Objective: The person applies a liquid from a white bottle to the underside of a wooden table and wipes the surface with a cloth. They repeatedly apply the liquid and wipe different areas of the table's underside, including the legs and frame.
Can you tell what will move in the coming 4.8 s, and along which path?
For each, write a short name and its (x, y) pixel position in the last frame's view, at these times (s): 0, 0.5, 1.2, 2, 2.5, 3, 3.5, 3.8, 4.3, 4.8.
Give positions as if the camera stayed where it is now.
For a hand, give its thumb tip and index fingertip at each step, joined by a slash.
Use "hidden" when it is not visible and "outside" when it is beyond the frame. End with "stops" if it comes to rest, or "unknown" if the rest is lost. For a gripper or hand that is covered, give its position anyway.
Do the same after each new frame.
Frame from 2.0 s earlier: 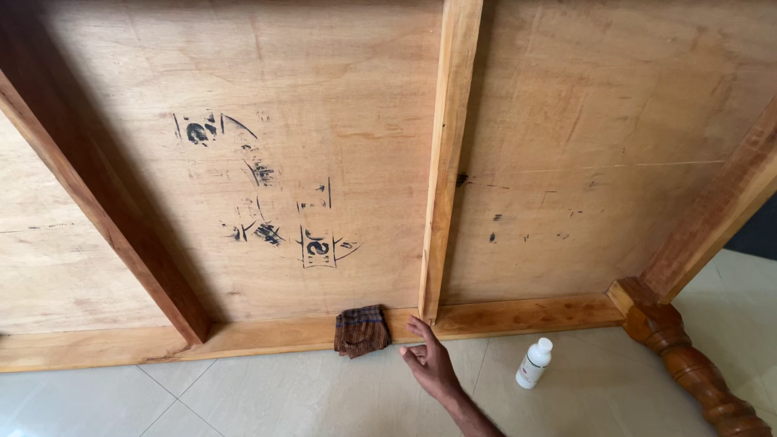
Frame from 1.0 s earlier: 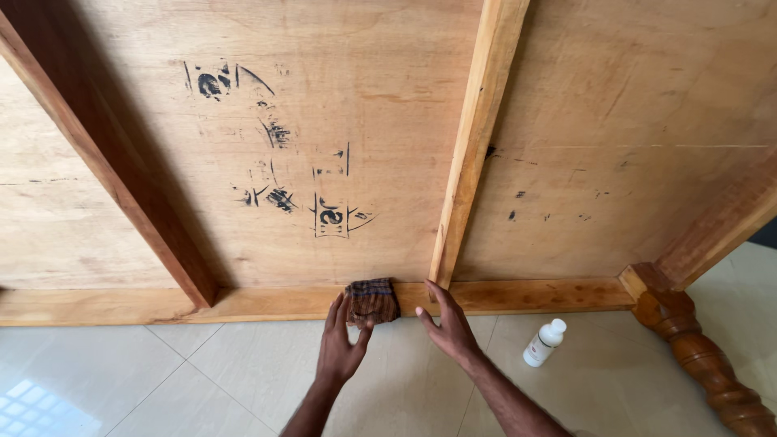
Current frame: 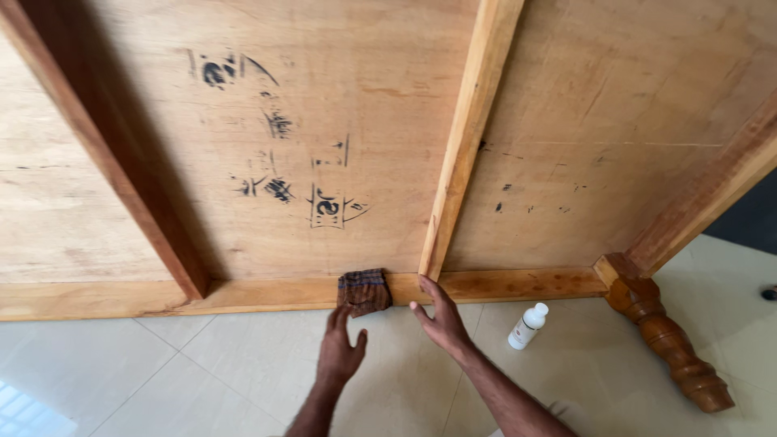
white plastic bottle: (527, 327) (527, 327) (527, 327) (459, 304) (435, 316) (441, 316) (439, 311) (432, 317) (431, 317) (440, 313)
left hand: (364, 330)/(347, 303) (363, 317)/(353, 296) (453, 307)/(452, 304) (439, 293)/(437, 279) (423, 292)/(441, 280) (428, 293)/(444, 281) (433, 295)/(427, 301) (434, 303)/(418, 319) (434, 303)/(418, 312) (444, 314)/(436, 300)
right hand: (411, 303)/(422, 275) (409, 293)/(418, 266) (519, 300)/(555, 292) (447, 306)/(464, 297) (425, 323)/(430, 309) (429, 320)/(433, 310) (431, 322)/(435, 303) (426, 325)/(430, 304) (423, 326)/(431, 306) (426, 327)/(434, 309)

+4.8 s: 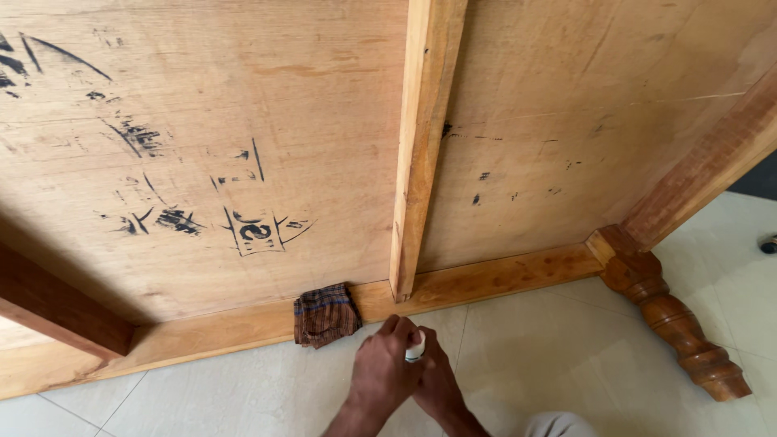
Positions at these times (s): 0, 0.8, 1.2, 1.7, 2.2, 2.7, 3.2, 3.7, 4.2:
white plastic bottle: (415, 352) (485, 256) (482, 246) (473, 237) (474, 239) (481, 237) (485, 238) (487, 242) (489, 245)
left hand: (419, 355)/(408, 338) (381, 325)/(374, 340) (382, 323)/(375, 339) (380, 330)/(380, 327) (409, 312)/(404, 295) (395, 331)/(391, 315) stops
right hand: (400, 365)/(407, 339) (473, 266)/(485, 240) (478, 261)/(486, 234) (475, 256)/(477, 227) (478, 257)/(479, 231) (488, 255)/(489, 231) (495, 255)/(494, 229) (497, 255)/(494, 231) (507, 252)/(492, 230)

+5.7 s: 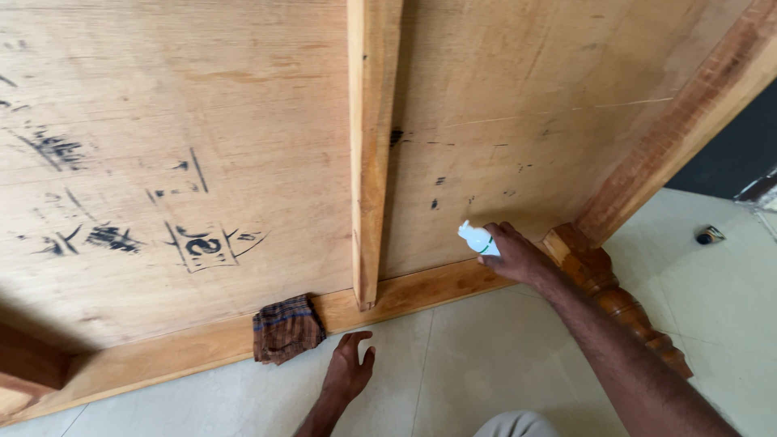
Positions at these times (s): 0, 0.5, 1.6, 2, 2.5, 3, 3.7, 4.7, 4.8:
white plastic bottle: (483, 243) (524, 240) (556, 239) (553, 233) (561, 236) (565, 233) (549, 248) (552, 305) (555, 306)
left hand: (371, 348)/(368, 333) (374, 352)/(372, 339) (375, 354)/(374, 341) (374, 354)/(374, 341) (375, 354)/(375, 341) (375, 354)/(375, 341) (380, 351)/(380, 338) (569, 317)/(542, 290) (572, 320)/(547, 295)
right hand: (480, 259)/(486, 231) (532, 257)/(532, 234) (550, 253)/(550, 224) (560, 242)/(555, 227) (548, 231)/(552, 222) (567, 242)/(558, 222) (535, 249)/(543, 240) (532, 311)/(543, 301) (536, 311)/(543, 301)

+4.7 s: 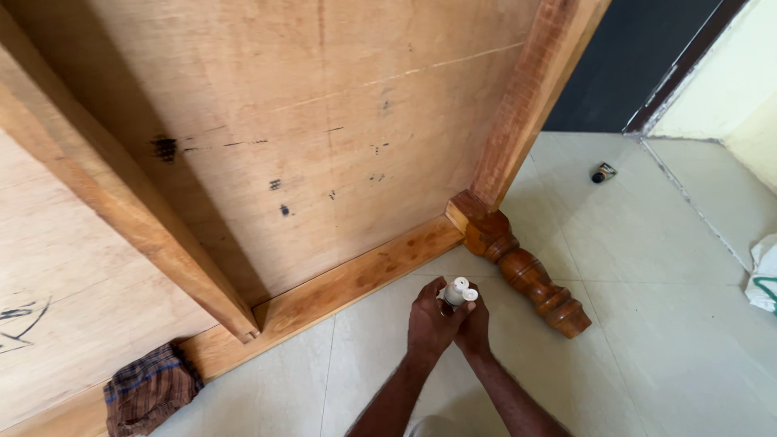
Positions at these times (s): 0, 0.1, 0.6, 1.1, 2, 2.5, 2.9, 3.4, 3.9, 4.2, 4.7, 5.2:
white plastic bottle: (455, 295) (457, 296) (462, 293) (466, 298) (470, 286) (458, 299) (477, 301) stops
brown checked cloth: (151, 391) (151, 391) (151, 391) (151, 391) (151, 391) (151, 391) (137, 404) (190, 360) outside (238, 432) (247, 425) (228, 418)
left hand: (471, 306)/(444, 281) (475, 310)/(449, 284) (448, 291)/(415, 265) (434, 268)/(418, 247) (477, 298)/(461, 254) (462, 314)/(445, 278) (215, 383)/(207, 379) (167, 394)/(159, 377) (208, 432)/(232, 421) (184, 435)/(217, 417) (212, 422)/(237, 412) (203, 419)/(234, 413)
right hand: (442, 301)/(453, 288) (447, 300)/(454, 288) (452, 294)/(463, 282) (450, 298)/(469, 279) (476, 276)/(476, 264) (468, 284)/(473, 273) (359, 346)/(357, 333) (278, 408)/(278, 394) (246, 427)/(256, 399) (253, 421)/(267, 384) (247, 417)/(252, 416) outside

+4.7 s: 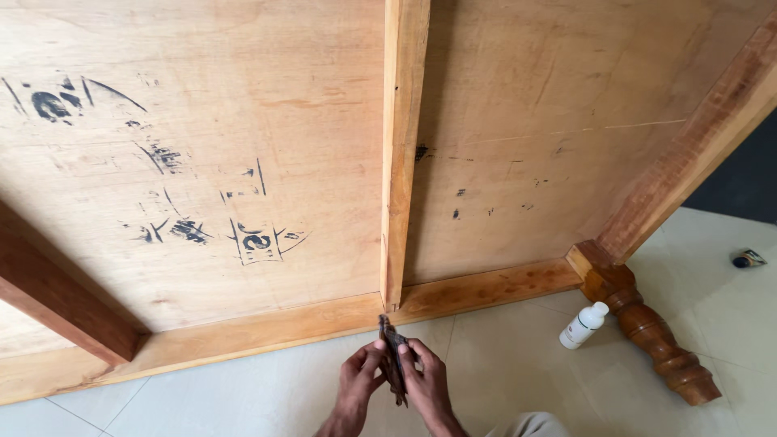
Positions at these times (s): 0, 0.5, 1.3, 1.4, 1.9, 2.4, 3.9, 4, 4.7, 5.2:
brown checked cloth: (392, 359) (380, 350) (385, 357) (395, 370) (473, 317) (457, 297) (441, 299) (444, 295) (426, 290) (420, 295)
left hand: (376, 345)/(387, 347) (365, 344)/(379, 350) (367, 335)/(367, 336) (378, 339)/(376, 340) (385, 336)/(377, 324) (397, 331)/(385, 300) (403, 337)/(386, 297) (403, 337)/(387, 297) (404, 336)/(386, 295) (406, 310)/(379, 297)
right hand: (403, 347)/(402, 350) (390, 373)/(384, 356) (424, 347)/(428, 326) (398, 364)/(399, 342) (471, 310)/(476, 301) (451, 307)/(442, 289) (443, 317)/(426, 296) (444, 316)/(429, 288) (424, 315)/(409, 293) (402, 319)/(401, 294)

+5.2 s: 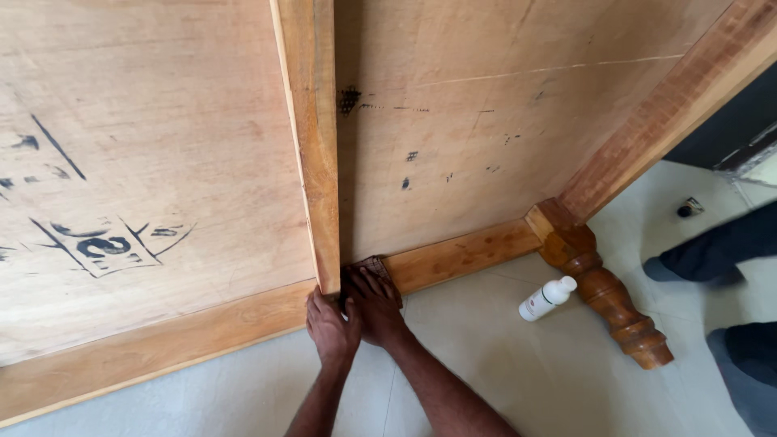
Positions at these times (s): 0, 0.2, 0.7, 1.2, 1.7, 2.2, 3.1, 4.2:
white plastic bottle: (546, 299) (546, 299) (546, 299) (546, 299) (546, 299) (546, 299) (499, 285) outside
left hand: (352, 300)/(317, 286) (359, 308)/(324, 286) (360, 309)/(317, 298) (354, 292)/(316, 288) (344, 288)/(318, 287) (347, 290)/(324, 291) (380, 333)/(351, 314) (170, 367)/(111, 326)
right hand: (347, 310)/(346, 279) (358, 311)/(354, 277) (414, 287)/(419, 257) (405, 293)/(407, 264) (408, 292)/(409, 262) (395, 303)/(394, 271) (475, 291)/(496, 275) (425, 340)/(420, 313)

